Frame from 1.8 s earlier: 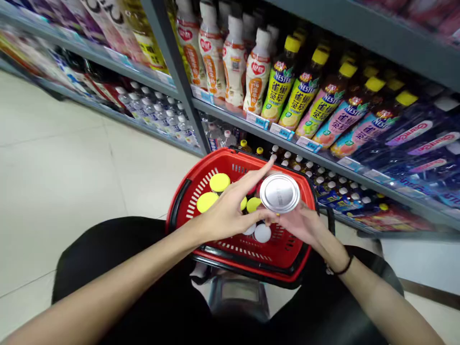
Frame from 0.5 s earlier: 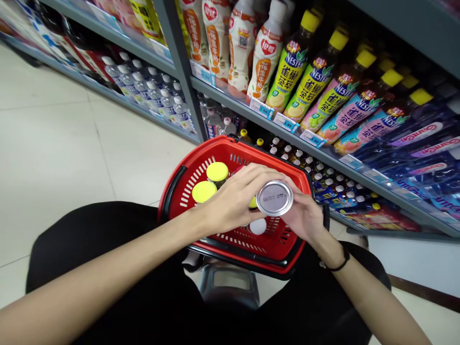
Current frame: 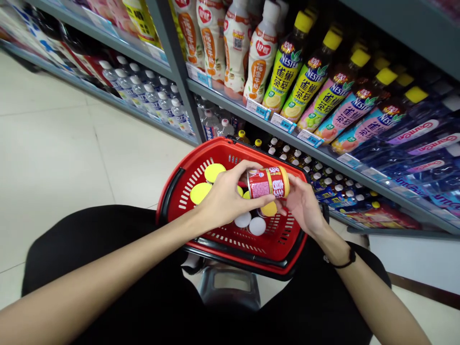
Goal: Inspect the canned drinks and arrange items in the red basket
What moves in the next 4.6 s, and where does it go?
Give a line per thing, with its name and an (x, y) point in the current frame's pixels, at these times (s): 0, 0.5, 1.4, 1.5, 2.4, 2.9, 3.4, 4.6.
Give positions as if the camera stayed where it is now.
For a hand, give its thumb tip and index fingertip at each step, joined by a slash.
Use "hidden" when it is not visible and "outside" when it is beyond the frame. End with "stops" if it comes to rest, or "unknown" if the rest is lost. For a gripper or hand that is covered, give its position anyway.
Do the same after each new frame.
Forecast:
red can with orange-yellow lid: (268, 183) (266, 182) (261, 175) (260, 177) (263, 187) (271, 183) (274, 190) (270, 182)
left hand: (270, 199)/(263, 170) (272, 174)/(267, 186) (258, 163)/(266, 176) (260, 169)/(268, 176) (261, 168)/(268, 174) (258, 169)/(273, 168) (262, 169)/(276, 178) (261, 172)/(267, 164)
right hand: (294, 176)/(273, 176) (296, 176)/(284, 192) (296, 178)/(272, 186) (294, 179)/(273, 187) (263, 221)/(268, 196) (264, 213)/(282, 191) (264, 217)/(290, 195) (272, 206)/(291, 181)

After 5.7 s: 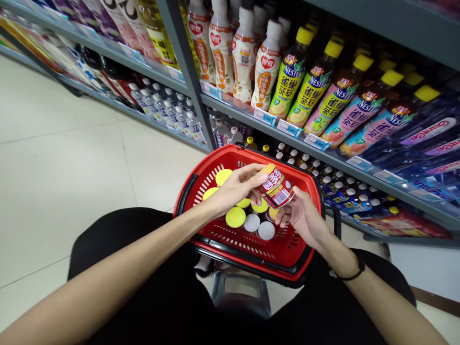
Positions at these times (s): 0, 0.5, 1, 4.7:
red can with orange-yellow lid: (275, 187) (270, 191) (264, 227) hidden
left hand: (272, 175)/(271, 173) (269, 176)/(264, 185) (257, 237)/(267, 219) unknown
right hand: (292, 188)/(276, 199) (293, 184)/(268, 210) (294, 197)/(294, 196) outside

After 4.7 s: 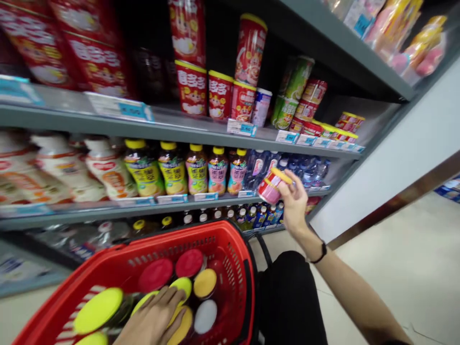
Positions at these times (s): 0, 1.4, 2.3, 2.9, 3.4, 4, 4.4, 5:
red can with orange-yellow lid: (274, 186) (186, 294) (175, 288) (176, 274) (189, 276) (179, 281) (187, 277) (184, 280)
right hand: (280, 182)/(286, 171) (199, 268)/(170, 313) (187, 267)/(181, 275) (197, 257)/(200, 277) (201, 249)/(191, 257) (190, 267)/(183, 260) (189, 264)/(198, 264) (200, 247)/(191, 261)

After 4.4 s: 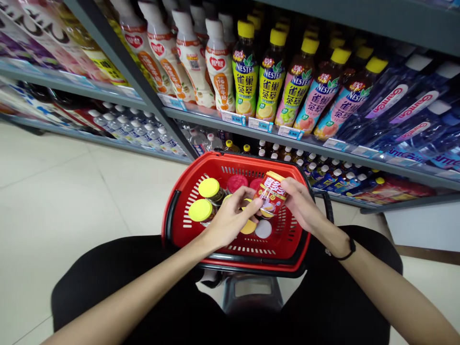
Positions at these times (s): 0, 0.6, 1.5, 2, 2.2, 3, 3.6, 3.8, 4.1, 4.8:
red can with orange-yellow lid: (271, 194) (270, 194) (265, 197) (266, 204) (264, 214) (264, 229) stops
left hand: (266, 200)/(259, 199) (261, 198)/(255, 199) (253, 188)/(263, 205) (260, 201)/(253, 217) (252, 216)/(249, 227) (237, 221)/(228, 222) stops
right hand: (281, 183)/(277, 188) (293, 172)/(273, 182) (272, 195)/(270, 172) (263, 207)/(263, 187) (262, 226)/(257, 200) (269, 240)/(261, 225) (269, 240)/(259, 221) (268, 240)/(257, 220) (265, 240)/(261, 223) (268, 235)/(259, 219)

